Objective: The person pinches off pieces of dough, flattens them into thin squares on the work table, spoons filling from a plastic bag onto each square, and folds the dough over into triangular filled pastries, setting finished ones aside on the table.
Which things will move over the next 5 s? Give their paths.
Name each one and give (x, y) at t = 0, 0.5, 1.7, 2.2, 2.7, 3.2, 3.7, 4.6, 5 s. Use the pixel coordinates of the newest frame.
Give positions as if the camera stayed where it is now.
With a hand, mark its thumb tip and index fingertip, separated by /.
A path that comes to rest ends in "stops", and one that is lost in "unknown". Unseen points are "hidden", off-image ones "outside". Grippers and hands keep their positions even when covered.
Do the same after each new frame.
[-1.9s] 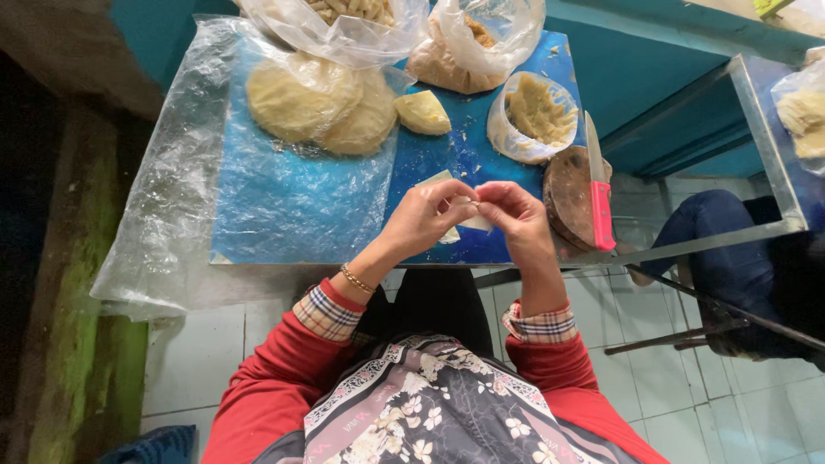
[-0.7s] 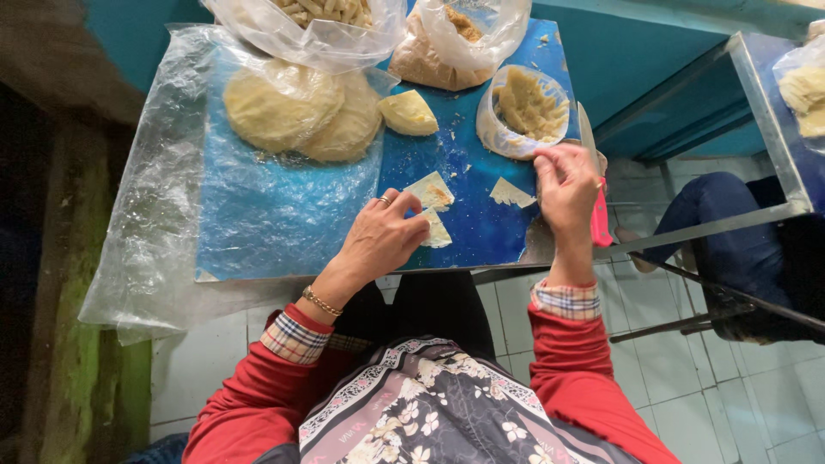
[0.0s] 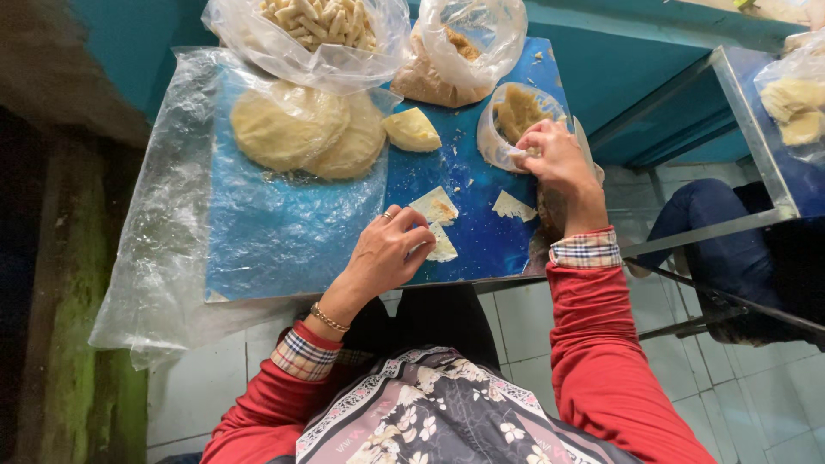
left hand: (432, 247)/(427, 245) (421, 246)/(421, 244) (417, 251)/(431, 238) (418, 255)/(426, 245) (418, 257)/(424, 250) (413, 264)/(426, 245) (414, 261)/(425, 245) (416, 256)/(420, 250) (432, 252)/(432, 245)
right hand: (517, 163)/(520, 151) (521, 160)/(538, 144) (460, 247)/(449, 220) (470, 210)/(454, 190) (472, 199)/(445, 183) (465, 234)/(443, 215) (474, 245)/(437, 229) (429, 263)/(430, 234) (432, 267)/(435, 247)

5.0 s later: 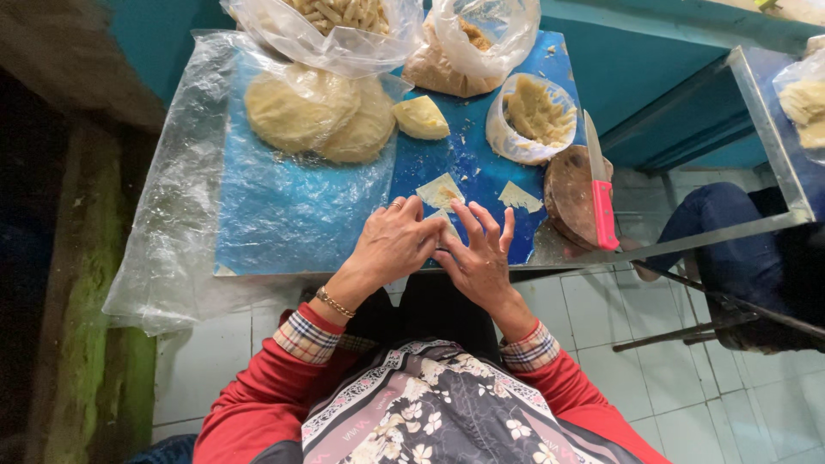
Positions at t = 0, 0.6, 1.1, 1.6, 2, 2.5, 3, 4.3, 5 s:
small plastic spoon: hidden hidden hidden hidden (475, 28) (501, 88) (510, 20) (457, 238) (496, 114)
left hand: (436, 237)/(437, 231) (431, 227)/(435, 227) (436, 227)/(433, 227) (435, 220)/(439, 211) (423, 233)/(427, 225) (424, 252)/(422, 247) (423, 250)/(420, 247) (432, 256)/(439, 243) (410, 255)/(409, 245)
right hand: (436, 253)/(439, 233) (506, 197)/(506, 184) (478, 55)/(483, 50) (471, 16)/(466, 18) (489, 20)/(480, 16) (533, 90)/(522, 87) (526, 3)/(521, 6) (481, 243)/(471, 231) (541, 117)/(536, 108)

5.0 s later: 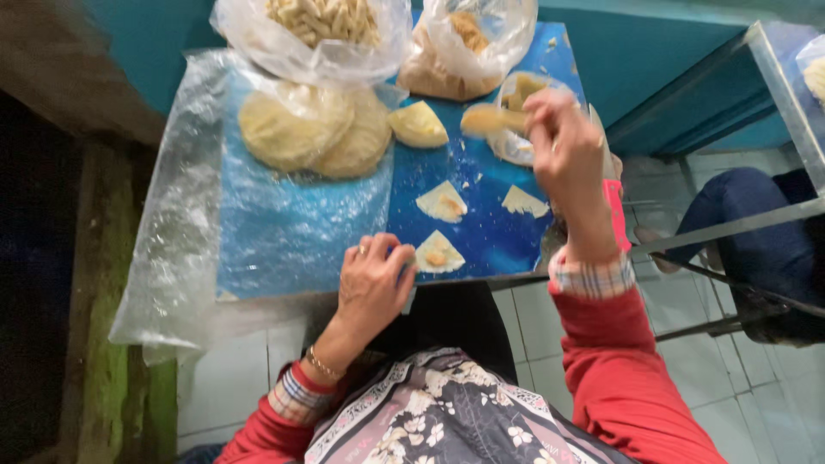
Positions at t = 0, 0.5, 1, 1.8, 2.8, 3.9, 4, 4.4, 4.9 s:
left hand: (412, 269)/(410, 259) (410, 261)/(407, 260) (425, 260)/(424, 255) (433, 267)/(429, 259) (428, 263)/(422, 262) (433, 254)/(429, 254) (432, 247)/(428, 248) (440, 260)/(434, 257) (435, 257)/(433, 243)
right hand: (541, 121)/(535, 111) (500, 65)/(498, 50) (458, 260)/(464, 253) (451, 263)/(457, 253) (439, 271)/(439, 255) (442, 251)/(445, 247) stops

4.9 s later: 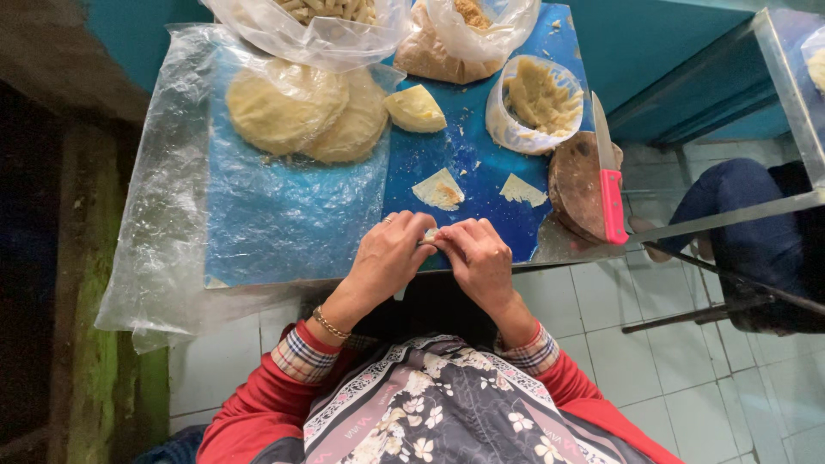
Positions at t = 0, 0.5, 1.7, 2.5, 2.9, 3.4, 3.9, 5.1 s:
small plastic spoon: hidden hidden hidden (489, 0) (491, 86) (457, 185) (466, 171) hidden
left hand: (430, 246)/(429, 233) (429, 231)/(424, 227) (426, 227)/(423, 225) (429, 223)/(426, 219) (429, 223)/(425, 201) (434, 209)/(441, 190) (422, 207)/(432, 192) (429, 188)/(425, 188)
right hand: (441, 239)/(443, 234) (439, 237)/(436, 222) (482, 34)/(486, 16) outside (513, 85)/(508, 85) (475, 188)/(471, 181) (488, 175)/(481, 163) (452, 202)/(455, 193)

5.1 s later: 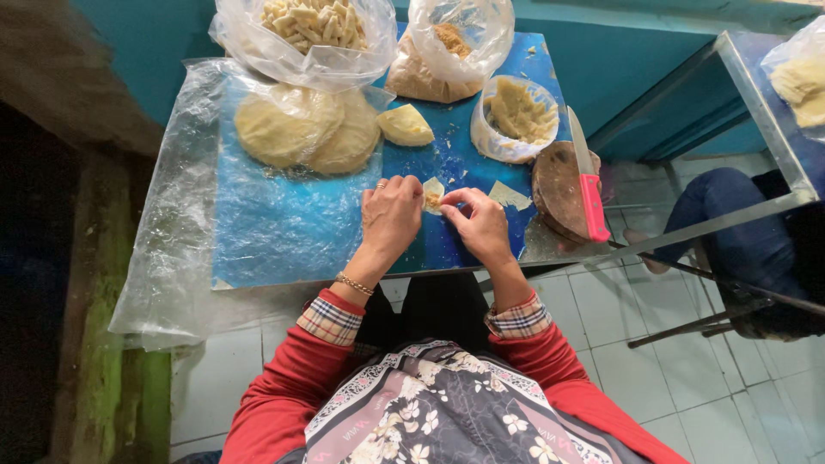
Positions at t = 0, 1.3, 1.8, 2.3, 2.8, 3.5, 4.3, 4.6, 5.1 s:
triangular pastry wrapper: hidden hidden hidden hidden hidden hidden (449, 116) (430, 213) (432, 222)
left hand: (420, 196)/(416, 195) (426, 196)/(421, 184) (429, 195)/(426, 197) (428, 195)/(428, 198) (421, 182)/(426, 172) (406, 214)/(412, 204) (400, 205)/(406, 199) (415, 230)/(420, 218) (412, 233)/(410, 231)
right hand: (443, 208)/(445, 201) (436, 219)/(439, 211) (436, 205)/(441, 198) (437, 206)/(439, 195) (439, 207)/(437, 183) (390, 38)/(396, 35) (460, 105)/(456, 109) (438, 228)/(431, 212) (515, 157)/(517, 146)

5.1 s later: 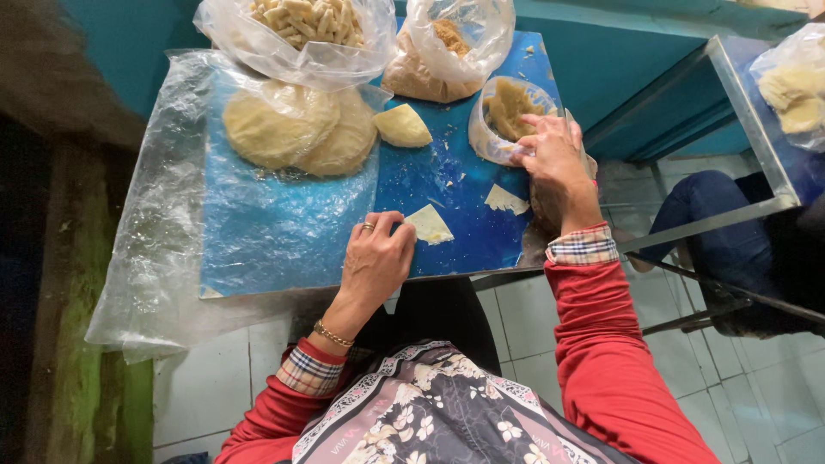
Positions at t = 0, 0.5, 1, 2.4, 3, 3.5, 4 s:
small plastic spoon: hidden hidden hidden hidden (460, 40) (469, 120) (440, 222)
left hand: (410, 238)/(407, 236) (410, 238)/(408, 237) (410, 241)/(407, 239) (420, 244)/(419, 212) (419, 239)/(415, 231) (415, 232)/(421, 218) (416, 245)/(425, 233)
right hand: (512, 160)/(514, 148) (506, 153)/(512, 143) (460, 226)/(428, 210) (466, 53)/(464, 51) (463, 30)/(466, 31) (491, 118)/(487, 122) (458, 218)/(452, 214)

